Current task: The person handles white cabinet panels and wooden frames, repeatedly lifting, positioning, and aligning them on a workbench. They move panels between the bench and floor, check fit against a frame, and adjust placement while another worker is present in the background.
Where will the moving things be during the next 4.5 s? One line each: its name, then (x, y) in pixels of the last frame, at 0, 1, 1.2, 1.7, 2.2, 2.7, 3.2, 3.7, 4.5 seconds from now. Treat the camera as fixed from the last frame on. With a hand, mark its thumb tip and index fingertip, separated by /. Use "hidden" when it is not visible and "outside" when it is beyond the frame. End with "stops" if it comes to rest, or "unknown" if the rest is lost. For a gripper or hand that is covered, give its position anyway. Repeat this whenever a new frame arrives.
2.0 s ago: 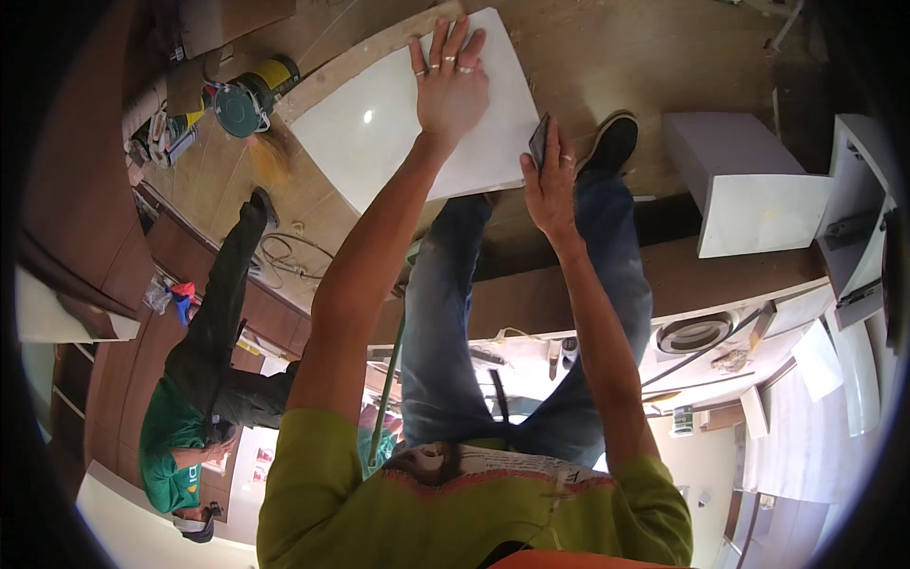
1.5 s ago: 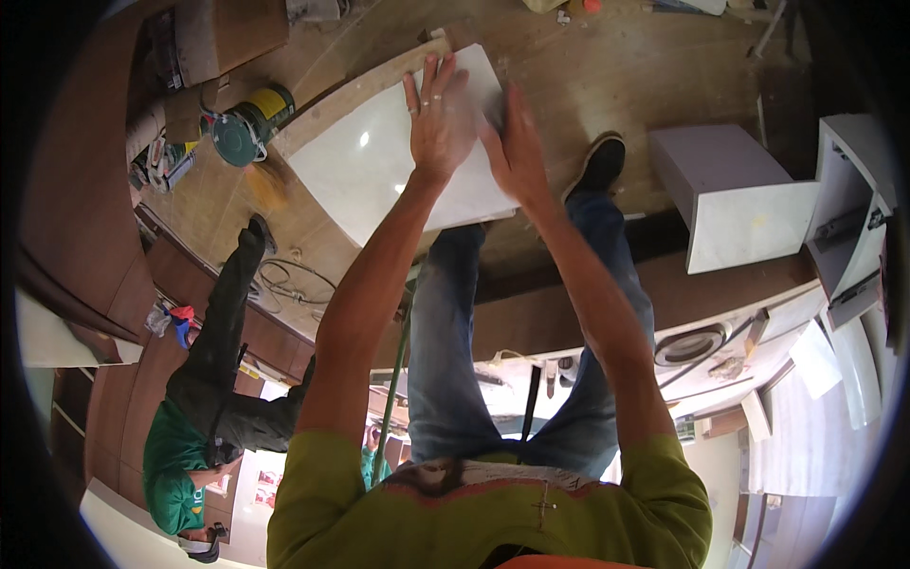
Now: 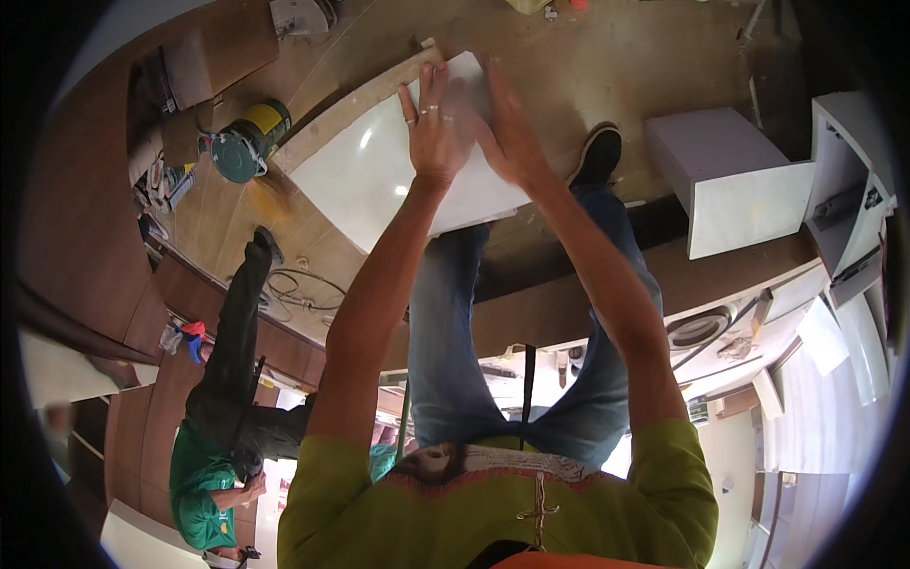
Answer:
dark sanding pad: (483, 97) (477, 89) (518, 177) (477, 89) (511, 158) (484, 104) (486, 113) (528, 187) (554, 237)
right hand: (476, 139)/(503, 88) (471, 126)/(499, 76) (496, 178)/(523, 130) (470, 130)/(502, 85) (485, 156)/(510, 106) (467, 125)/(491, 79) (481, 148)/(510, 106) (501, 187)/(531, 146) (570, 216)/(575, 201)

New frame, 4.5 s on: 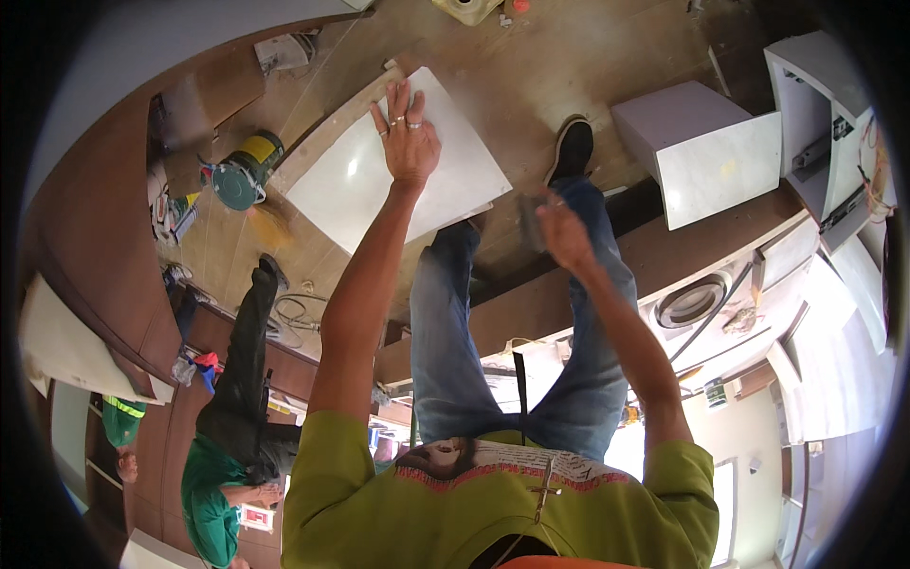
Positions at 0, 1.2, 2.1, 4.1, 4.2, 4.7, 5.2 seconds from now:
glossy white cabinet panel with gray back: (398, 168) (398, 181) (546, 177) (864, 153) stops
left hand: (423, 121)/(425, 92) (464, 231)/(432, 184) (477, 262)/(450, 196) (479, 288)/(469, 269) (473, 301)/(458, 280) (418, 368)/(415, 341) (380, 400)/(377, 377)
right hand: (543, 202)/(549, 188) (516, 184)/(509, 166) (597, 299)/(645, 266) (684, 193)/(669, 183) (676, 168)/(664, 159) (632, 2)/outside (469, 220)/(468, 216)

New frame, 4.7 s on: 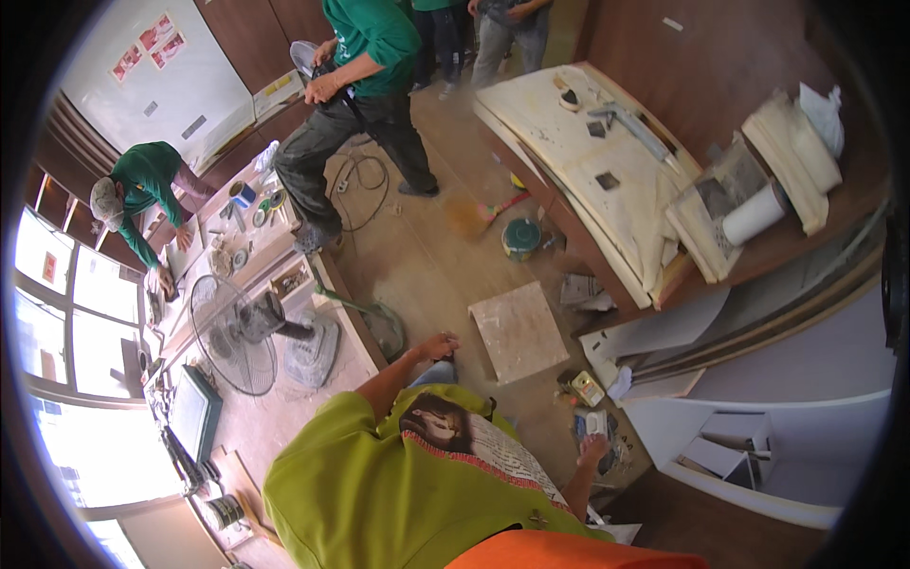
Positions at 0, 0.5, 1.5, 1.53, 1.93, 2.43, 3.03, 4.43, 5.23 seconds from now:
left hand: (461, 345)/(458, 340) (426, 303)/(428, 300) (404, 283)/(402, 284) (401, 286)/(398, 289) (372, 305)/(375, 307) (396, 357)/(395, 355) (446, 434)/(448, 433) (456, 523)/(451, 520) (569, 514)/(567, 520)
right hand: (600, 434)/(598, 432) (515, 380)/(513, 379) (536, 314)/(533, 318) (537, 305)/(534, 308) (496, 250)/(494, 250) (458, 255)/(454, 257) (413, 336)/(410, 338) (453, 469)/(447, 463) (529, 502)/(519, 500)

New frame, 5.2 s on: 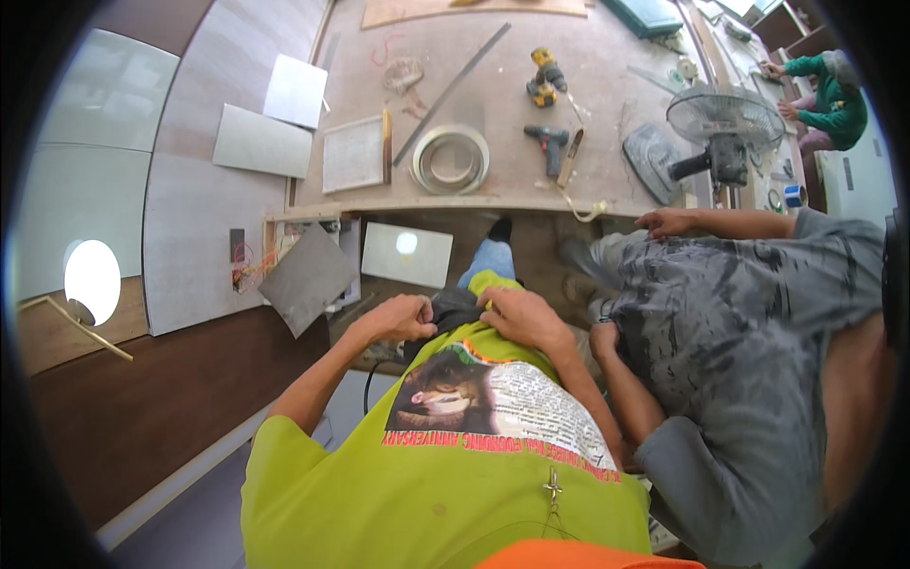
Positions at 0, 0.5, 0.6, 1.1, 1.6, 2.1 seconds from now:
left hand: (435, 335)/(422, 324) (397, 324)/(393, 326) (378, 334)/(376, 335) (409, 307)/(428, 319) (414, 288)/(417, 293) (405, 300)/(417, 288)
right hand: (488, 317)/(490, 305) (467, 317)/(476, 309) (463, 319)/(472, 312) (433, 309)/(436, 300) (465, 310)/(463, 304) (458, 291)/(456, 283)

